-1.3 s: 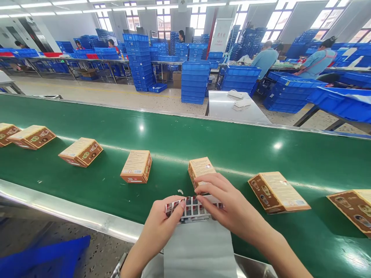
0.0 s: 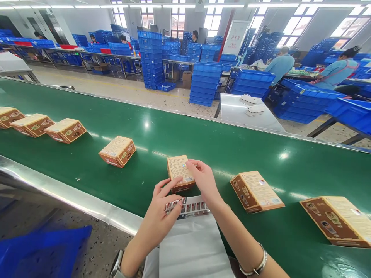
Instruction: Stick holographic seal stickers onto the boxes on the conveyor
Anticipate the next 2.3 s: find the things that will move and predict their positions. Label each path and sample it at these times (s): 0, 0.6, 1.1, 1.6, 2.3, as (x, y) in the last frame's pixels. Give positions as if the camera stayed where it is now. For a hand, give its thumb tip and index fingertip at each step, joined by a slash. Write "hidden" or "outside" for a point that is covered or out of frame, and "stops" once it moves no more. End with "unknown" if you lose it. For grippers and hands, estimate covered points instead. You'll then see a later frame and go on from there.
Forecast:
holographic sticker sheet: (191, 236) (207, 247) (215, 245) (190, 230) (193, 234)
brown and cream box: (180, 172) (194, 177) (208, 176) stops
brown and cream box: (118, 151) (118, 151) (118, 151) (118, 151) (167, 168)
left hand: (179, 199)/(188, 203) (194, 210)/(203, 217) (199, 203)/(206, 206) (168, 186)/(170, 197) (170, 191)/(177, 195)
right hand: (187, 162)/(185, 165) (200, 164)/(203, 158) (210, 200)/(204, 199) (207, 194)/(205, 195) (173, 154)/(171, 159)

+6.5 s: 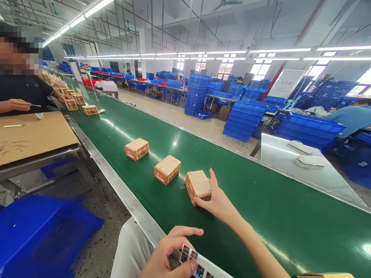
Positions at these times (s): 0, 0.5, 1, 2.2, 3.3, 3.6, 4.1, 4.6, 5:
holographic sticker sheet: (202, 267) outside outside outside outside outside outside outside outside
brown and cream box: (199, 187) (220, 220) (239, 231) outside stops
brown and cream box: (167, 169) (167, 169) (167, 169) (167, 169) (235, 225) (245, 233) (259, 248) hidden hidden
left hand: (197, 262)/(197, 268) (212, 277)/outside outside (240, 277)/outside (214, 275)/outside outside outside outside (235, 277)/outside
right hand: (197, 198)/(212, 168) (235, 210)/(229, 212) (239, 214)/(238, 224) (253, 273)/(242, 266) (234, 210)/(229, 207) (238, 213)/(235, 223) (251, 228)/(252, 237) (283, 237)/(276, 231) (245, 273)/outside

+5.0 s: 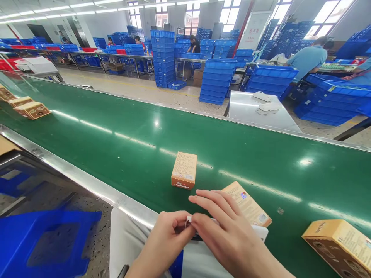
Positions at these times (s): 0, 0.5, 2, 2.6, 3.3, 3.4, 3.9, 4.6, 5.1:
holographic sticker sheet: (212, 251) (194, 246) (226, 255) (206, 240) (219, 258) (221, 263) (215, 268) (210, 269) (208, 269)
brown and cream box: (184, 170) (195, 174) (234, 188) (296, 208) stops
left hand: (199, 223)/(189, 238) (180, 215)/(180, 224) (218, 227)/(219, 235) (180, 200)/(181, 210) (203, 224)/(199, 232) (205, 228)/(199, 237) (208, 233)/(211, 236) (206, 232)/(213, 230) (207, 238)/(208, 235)
right hand: (200, 220)/(193, 227) (200, 173)/(210, 155) (244, 165)/(247, 162) (226, 211)/(221, 200) (218, 229)/(222, 233) (219, 231)/(224, 239) (220, 236)/(223, 247) (217, 236)/(220, 248) (215, 237)/(218, 247)

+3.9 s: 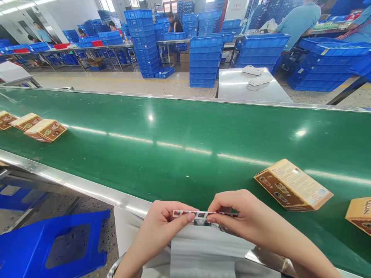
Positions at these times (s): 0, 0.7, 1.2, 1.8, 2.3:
holographic sticker sheet: (204, 244) (200, 245) (199, 245) (205, 235) (202, 233)
left hand: (196, 215)/(201, 216) (195, 214)/(203, 212) (197, 219)/(199, 216) (189, 207)/(191, 213) (187, 206)/(188, 214)
right hand: (208, 216)/(211, 225) (205, 216)/(209, 226) (204, 217)/(207, 225) (212, 209)/(211, 216) (209, 206)/(211, 215)

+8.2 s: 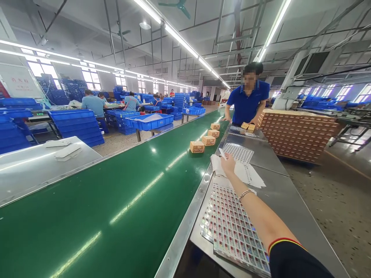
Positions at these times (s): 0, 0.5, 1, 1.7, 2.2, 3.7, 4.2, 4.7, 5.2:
strip of sticker backing paper: (223, 154) (216, 159) hidden hidden hidden hidden hidden hidden hidden
right hand: (216, 158)/(220, 155) (211, 166)/(214, 163) (197, 173)/(194, 179) unknown

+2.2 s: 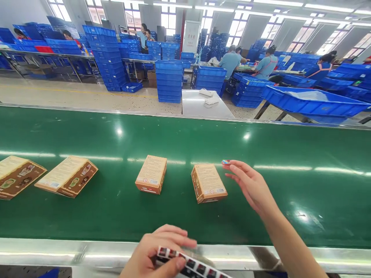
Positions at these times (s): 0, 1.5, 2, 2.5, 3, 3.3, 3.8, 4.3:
holographic sticker sheet: (194, 268) (174, 249) (215, 230) (203, 230) (204, 237) (203, 242) (203, 239) (210, 232)
brown and cream box: (151, 174) (151, 174) (151, 174) (151, 174) (217, 172) (218, 173) (221, 174) (260, 173)
left hand: (187, 255)/(192, 259) (176, 213)/(173, 231) (202, 197)/(196, 213) (191, 193)/(189, 208) (211, 204)/(212, 212) (214, 208)/(213, 219) (218, 208)/(211, 218) (203, 195)/(198, 211)
right hand: (231, 169)/(228, 166) (225, 175)/(225, 171) (240, 198)/(236, 195) (238, 199)/(235, 200) (225, 162)/(222, 164) (225, 165)/(223, 168) (228, 163)/(240, 160) (238, 200)/(231, 197)

